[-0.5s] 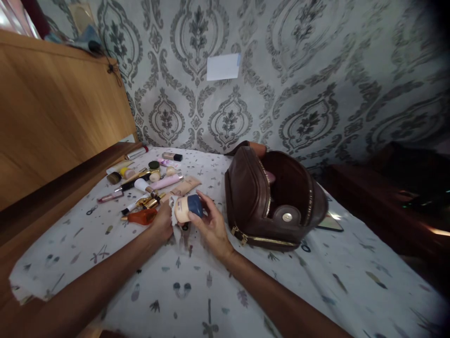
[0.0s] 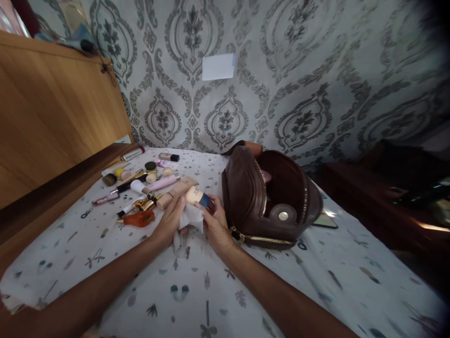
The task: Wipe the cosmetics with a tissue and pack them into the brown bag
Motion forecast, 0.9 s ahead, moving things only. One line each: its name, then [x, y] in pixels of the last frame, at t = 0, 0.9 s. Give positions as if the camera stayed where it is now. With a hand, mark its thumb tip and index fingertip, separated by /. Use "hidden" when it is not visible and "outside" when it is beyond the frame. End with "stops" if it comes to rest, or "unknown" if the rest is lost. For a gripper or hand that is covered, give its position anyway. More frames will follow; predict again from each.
left hand: [187, 197]/[189, 196] [191, 207]/[191, 191]

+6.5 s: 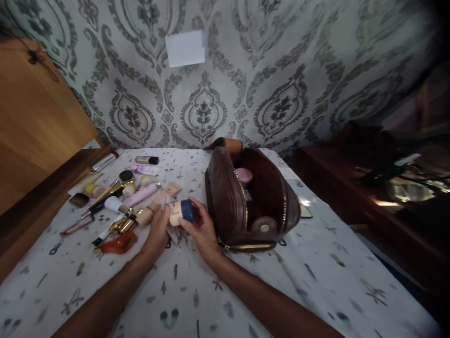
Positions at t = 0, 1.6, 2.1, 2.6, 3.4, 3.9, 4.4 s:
beige bottle with dark blue cap: [181, 212] [214, 189] [302, 158] [297, 163] [260, 171] [248, 184] hidden
white tissue: [169, 214] hidden hidden [208, 191] [208, 194] [214, 198] [214, 199]
right hand: [180, 219]/[188, 199] [168, 207]/[209, 144] [241, 176]/[258, 112] [268, 172]/[274, 142] [251, 182]/[250, 162] [253, 194]/[237, 175] [250, 187]/[236, 176]

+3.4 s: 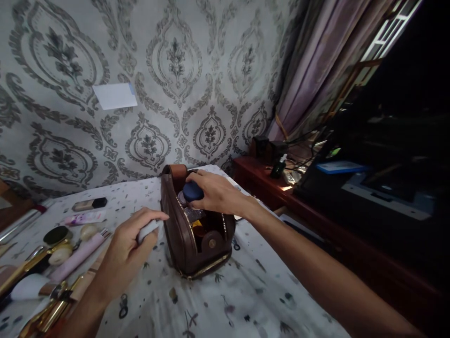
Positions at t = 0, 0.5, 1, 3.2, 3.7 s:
beige bottle with dark blue cap: [192, 193] [189, 206] hidden [189, 211] [189, 211]
white tissue: [148, 230] [156, 232] [156, 233] [99, 248] outside
left hand: [157, 227]/[169, 216] [163, 230]/[175, 221] [163, 231]/[175, 223] [106, 240]/[104, 254] outside/[0, 260]
right hand: [191, 203]/[187, 185] [197, 213]/[183, 199] [195, 207]/[183, 200] [106, 300]/[100, 303] [97, 294]/[97, 293]

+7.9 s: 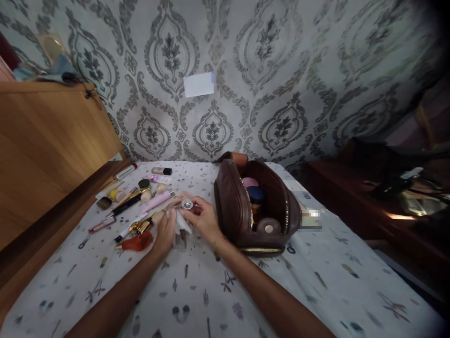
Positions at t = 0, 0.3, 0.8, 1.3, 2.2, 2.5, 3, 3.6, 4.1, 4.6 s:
white tissue: [180, 223] [180, 222] [186, 224] [184, 232] [173, 221] [169, 222] [176, 232] stops
white bottle with silver pump top: [186, 207] [181, 207] [184, 212] [179, 222] [188, 216] [179, 224] [185, 221] stops
left hand: [179, 208]/[181, 210] [184, 213]/[185, 209] [184, 214]/[182, 212] [181, 213]/[179, 211] [174, 205]/[171, 205] [159, 199]/[172, 198] [181, 210]/[184, 206] [184, 213]/[184, 213] [187, 215]/[184, 207] [182, 212]/[182, 210]
right hand: [179, 211]/[185, 208] [182, 206]/[182, 206] [185, 233]/[183, 218] [184, 240]/[187, 225] [191, 223]/[187, 222] [182, 235]/[180, 229] [187, 230]/[181, 231] [179, 239]/[181, 232] [178, 242]/[183, 234] [179, 240]/[183, 231]

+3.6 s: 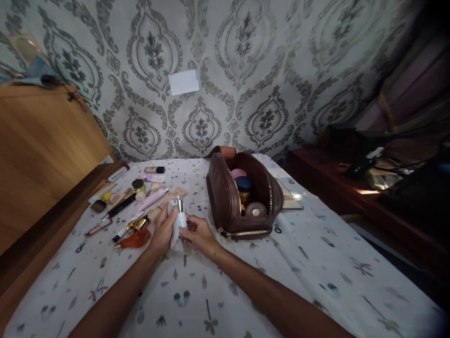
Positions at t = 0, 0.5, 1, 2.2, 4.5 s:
white tissue: [174, 225] [175, 226] [175, 227] [173, 233] [168, 213]
left hand: [178, 207]/[179, 207] [181, 208]/[178, 201] [176, 206]/[176, 205] [181, 222]/[179, 215] [168, 203]/[177, 201]
right hand: [175, 231]/[178, 225] [175, 234]/[179, 227] [176, 232]/[179, 224] [186, 216]/[185, 214] [182, 215]/[189, 211]

